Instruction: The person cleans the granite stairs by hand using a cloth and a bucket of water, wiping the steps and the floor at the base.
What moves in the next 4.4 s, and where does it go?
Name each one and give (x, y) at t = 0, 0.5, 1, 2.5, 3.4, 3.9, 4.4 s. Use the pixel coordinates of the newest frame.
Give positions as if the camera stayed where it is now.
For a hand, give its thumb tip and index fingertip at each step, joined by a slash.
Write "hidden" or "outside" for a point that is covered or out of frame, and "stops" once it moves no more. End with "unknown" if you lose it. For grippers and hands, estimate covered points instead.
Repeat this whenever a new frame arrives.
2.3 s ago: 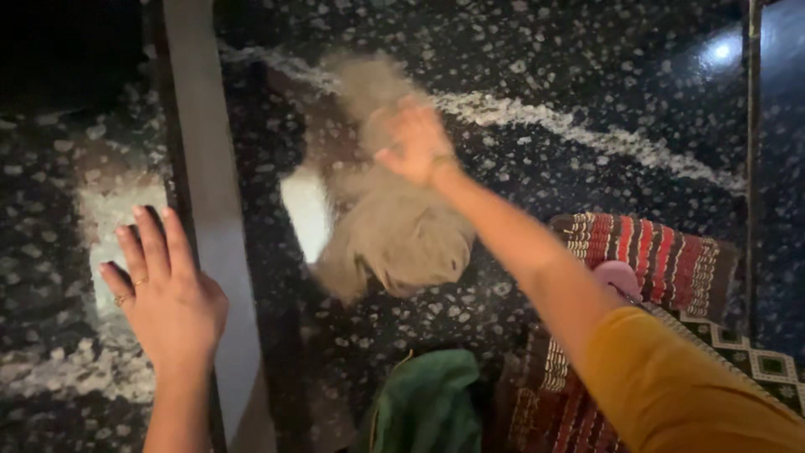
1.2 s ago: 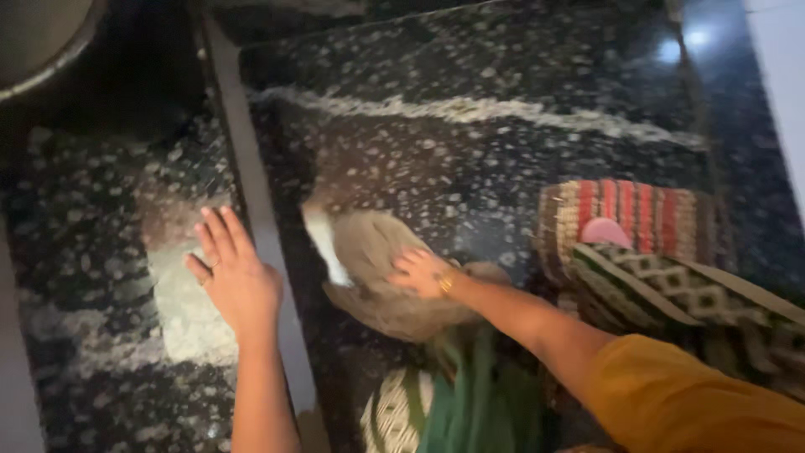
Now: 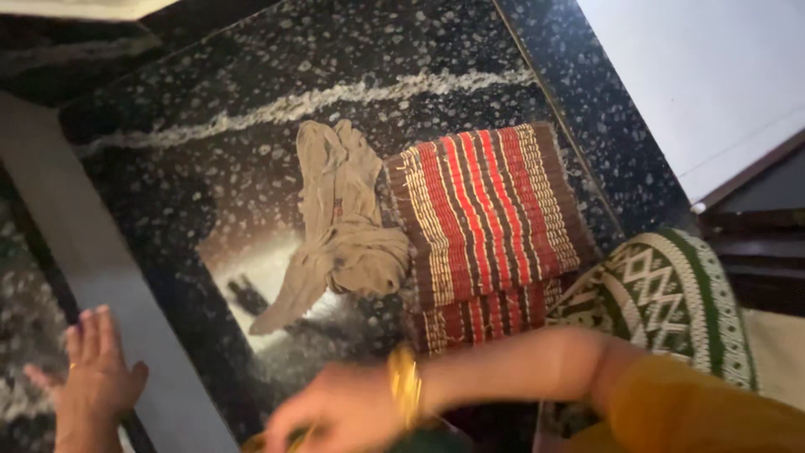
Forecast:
beige cleaning cloth: (342, 226) (342, 226) (342, 226) (342, 226) (289, 321) (532, 186) (579, 249)
red striped woven mat: (484, 233) (484, 233) (482, 230) (461, 70) hidden hidden hidden
left hand: (141, 367)/(97, 313) outside/(94, 412) outside (137, 402)/(66, 371) unknown
right hand: (344, 451)/(326, 440) (515, 322)/(487, 318) (456, 278)/(447, 225) (387, 118)/(397, 106) (286, 331)/(258, 299) (525, 182)/(549, 159) (551, 203)/(587, 206)

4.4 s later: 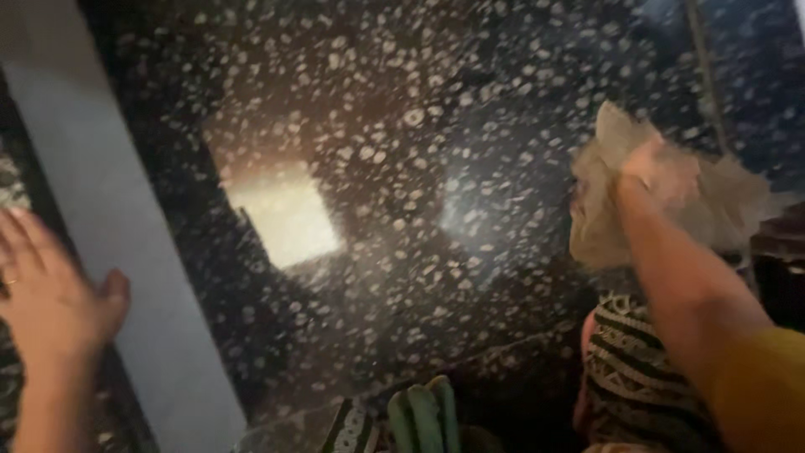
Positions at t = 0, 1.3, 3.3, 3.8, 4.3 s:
beige cleaning cloth: (648, 195) (647, 173) (542, 195) (547, 150) (344, 298)
left hand: (118, 277)/(12, 217) (196, 291)/(196, 246) (218, 259)/(225, 234) (145, 298)/(100, 240) (97, 263)/outside
right hand: (633, 128)/(679, 138) (648, 153)/(699, 146) (572, 127)/(572, 134) (485, 162)/(540, 111) (379, 308)/(322, 283)

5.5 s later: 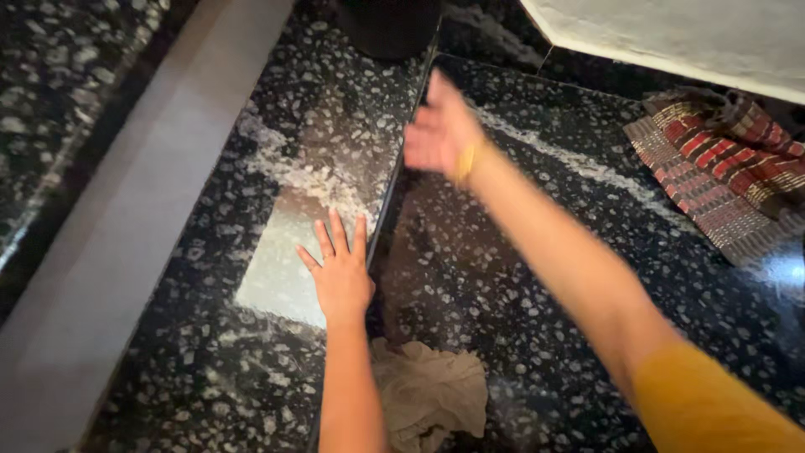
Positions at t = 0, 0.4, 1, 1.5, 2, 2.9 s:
beige cleaning cloth: (428, 393) (428, 393) (428, 393) (428, 393) (426, 392) (530, 384)
black bucket: (387, 23) (380, 12) (504, 104) (548, 253) (554, 281) (554, 281)
left hand: (358, 277)/(359, 218) (358, 273)/(362, 215) (361, 277)/(360, 211) (360, 270)/(359, 205) (343, 370)/(327, 302) (331, 333)/(320, 271)
right hand: (437, 77)/(408, 112) outside/(405, 7) (542, 145)/(517, 135) (571, 304)/(550, 292) (414, 429)/(382, 395) (502, 386)/(520, 346)

